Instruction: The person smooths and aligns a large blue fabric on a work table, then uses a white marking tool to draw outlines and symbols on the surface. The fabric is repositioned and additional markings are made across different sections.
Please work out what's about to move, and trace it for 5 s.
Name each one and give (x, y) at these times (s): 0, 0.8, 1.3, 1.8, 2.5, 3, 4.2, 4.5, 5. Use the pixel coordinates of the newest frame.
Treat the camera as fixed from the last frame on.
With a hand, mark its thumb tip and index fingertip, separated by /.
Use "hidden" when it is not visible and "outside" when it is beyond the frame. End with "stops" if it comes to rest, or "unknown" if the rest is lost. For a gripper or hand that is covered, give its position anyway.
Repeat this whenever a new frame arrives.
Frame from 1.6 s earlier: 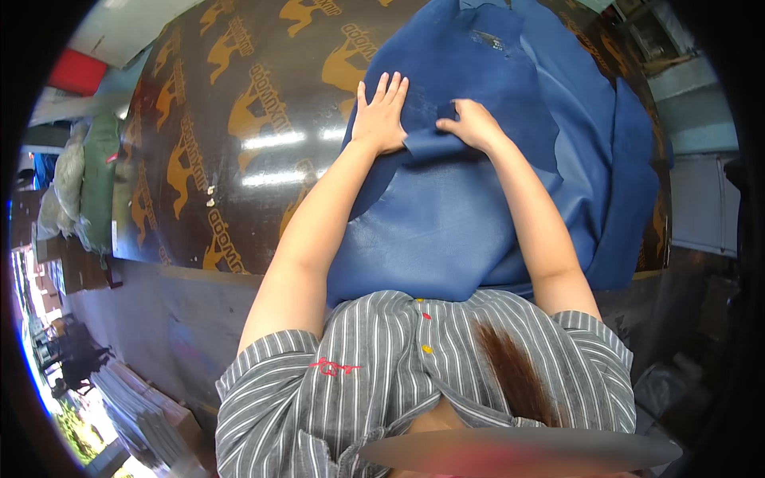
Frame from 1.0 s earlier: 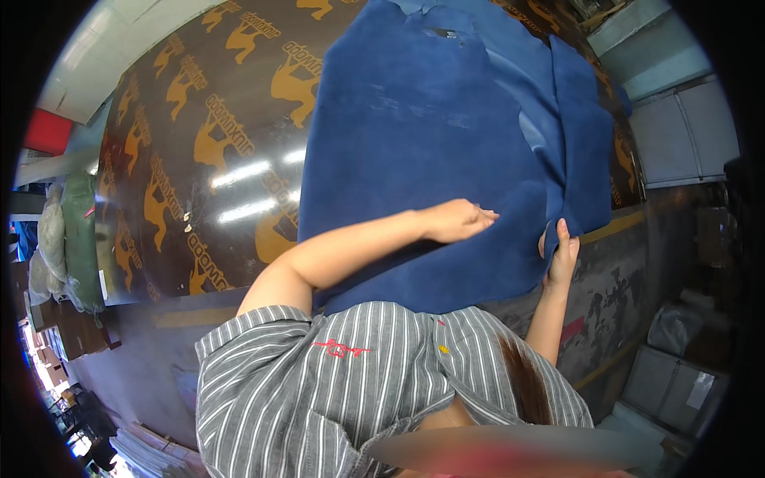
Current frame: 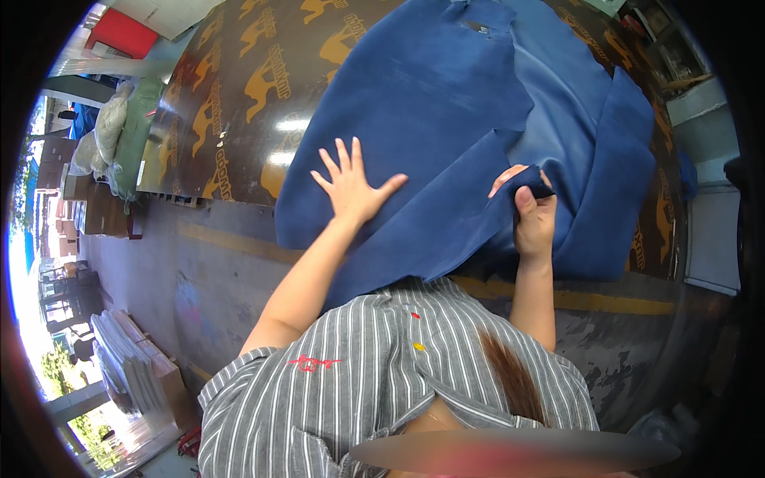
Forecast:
large blue leather sheet: (448, 149) (439, 145) (405, 140) (376, 134) (403, 127) (437, 143) (413, 107) (408, 107) (413, 120)
left hand: (401, 178)/(351, 142) (327, 174)/(298, 150) (281, 142)/(264, 130) (352, 147)/(324, 104) (348, 151)/(323, 104) (322, 148)/(310, 129) (424, 42)/(420, 41) (407, 59)/(388, 25) (408, 66)/(395, 32)
right hand: (514, 190)/(499, 183) (497, 169)/(491, 156) (398, 166)/(399, 143) (381, 101)/(402, 72) (456, 106)/(473, 94) (588, 189)/(592, 184) (448, 41)/(455, 38) (394, 29)/(398, 24) (404, 33)/(408, 31)

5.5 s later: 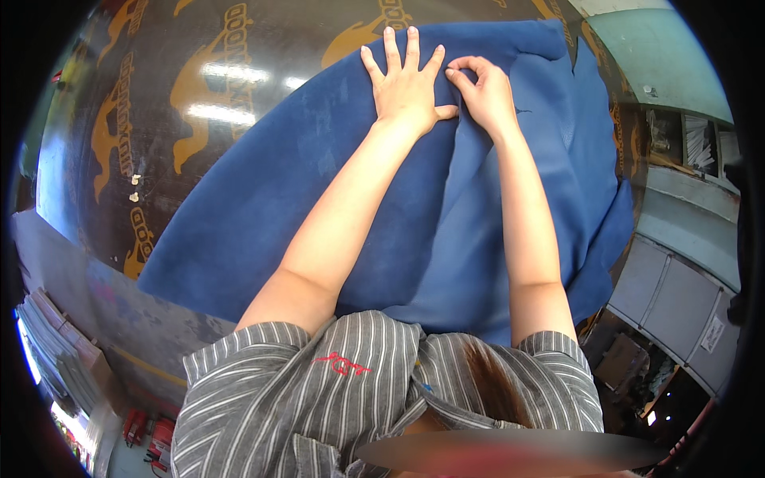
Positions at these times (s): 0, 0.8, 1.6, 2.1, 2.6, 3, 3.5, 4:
large blue leather sheet: (418, 191) (421, 193) (424, 189) (426, 187) (440, 196) (438, 190) (434, 189) (432, 185)
right hand: (444, 65)/(447, 64) (449, 54)/(452, 53) (461, 66)/(466, 65) (502, 84)/(505, 83) (478, 87)/(481, 87) (482, 76)/(486, 77) (472, 68)/(476, 67) (490, 63)/(496, 62)

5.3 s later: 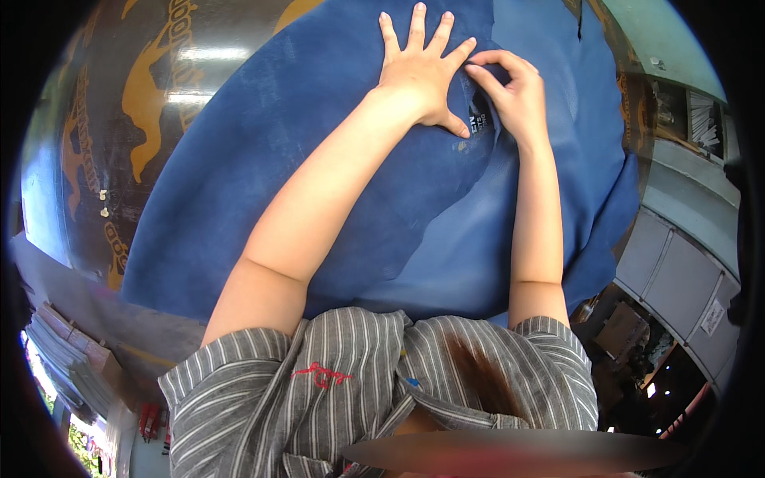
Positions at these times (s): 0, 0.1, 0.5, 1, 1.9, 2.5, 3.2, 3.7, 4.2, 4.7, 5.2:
left hand: (453, 128)/(474, 43) (455, 130)/(476, 44) (471, 129)/(479, 46) (471, 143)/(475, 49) (473, 142)/(480, 44) (477, 126)/(470, 36) (468, 64)/(469, 27) stops
right hand: (473, 69)/(481, 65) (468, 80)/(476, 76) (476, 78)/(480, 78) (481, 111)/(485, 109) (480, 93)/(485, 90) (473, 71)/(478, 66) (468, 96)/(473, 94) (469, 120)/(473, 117) (474, 122)/(477, 120) (472, 111)/(478, 108) (477, 99)/(482, 97)

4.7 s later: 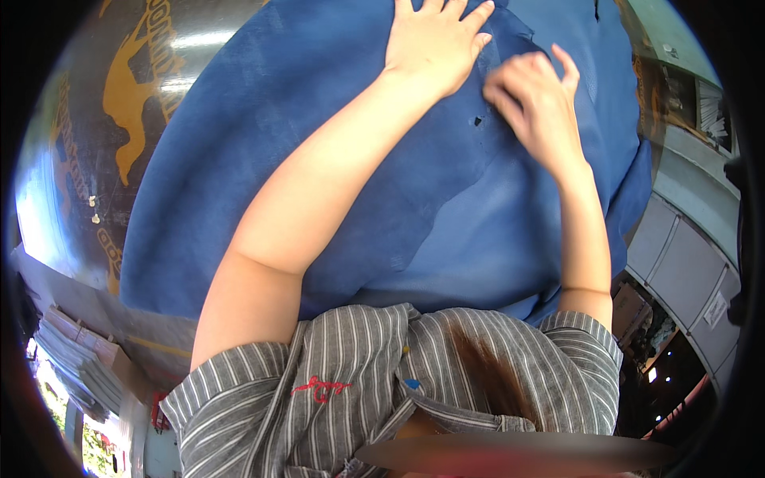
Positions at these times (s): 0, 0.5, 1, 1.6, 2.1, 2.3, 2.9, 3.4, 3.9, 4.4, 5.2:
right hand: (490, 90)/(496, 87) (495, 77)/(500, 75) (498, 68)/(505, 67) (510, 119)/(516, 118) (510, 125)/(516, 122) (482, 118)/(486, 114) (473, 128)/(481, 124) (477, 116)/(481, 113) (483, 124)/(489, 121) (506, 81)/(513, 81) (490, 54)/(499, 54)

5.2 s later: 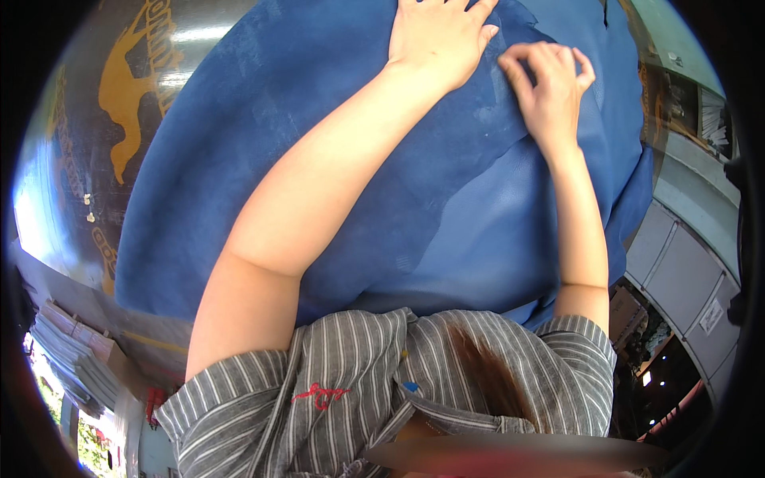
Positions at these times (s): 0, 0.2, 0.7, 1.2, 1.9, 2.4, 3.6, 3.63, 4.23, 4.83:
left hand: (494, 29)/outside (494, 25)/outside (479, 14)/outside (482, 31)/outside (320, 222)/(311, 173) (283, 217)/(264, 176) (483, 131)/(493, 53) (483, 132)/(494, 53) unknown
right hand: (500, 58)/(509, 58) (484, 67)/(492, 65) (535, 61)/(542, 64) (478, 157)/(504, 126) (401, 156)/(411, 94) (515, 43)/(555, 32) (505, 82)/(512, 77) (503, 81)/(508, 75) (499, 88)/(509, 83) (506, 92)/(510, 89)

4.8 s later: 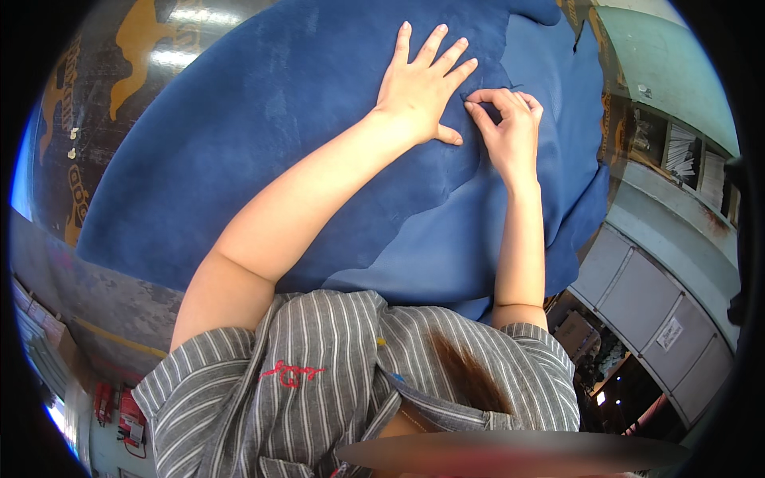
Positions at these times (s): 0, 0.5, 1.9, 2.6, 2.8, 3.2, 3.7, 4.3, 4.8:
left hand: (450, 132)/(470, 60) (450, 137)/(472, 64) (455, 143)/(477, 66) (449, 149)/(475, 67) (449, 151)/(476, 68) unknown
right hand: (471, 97)/(475, 95) (471, 91)/(475, 90) (481, 87)/(487, 81) (492, 124)/(497, 126) (474, 143)/(477, 141) (472, 123)/(476, 120) (488, 118)/(492, 115) (471, 145)/(474, 141) (471, 135)/(474, 131)

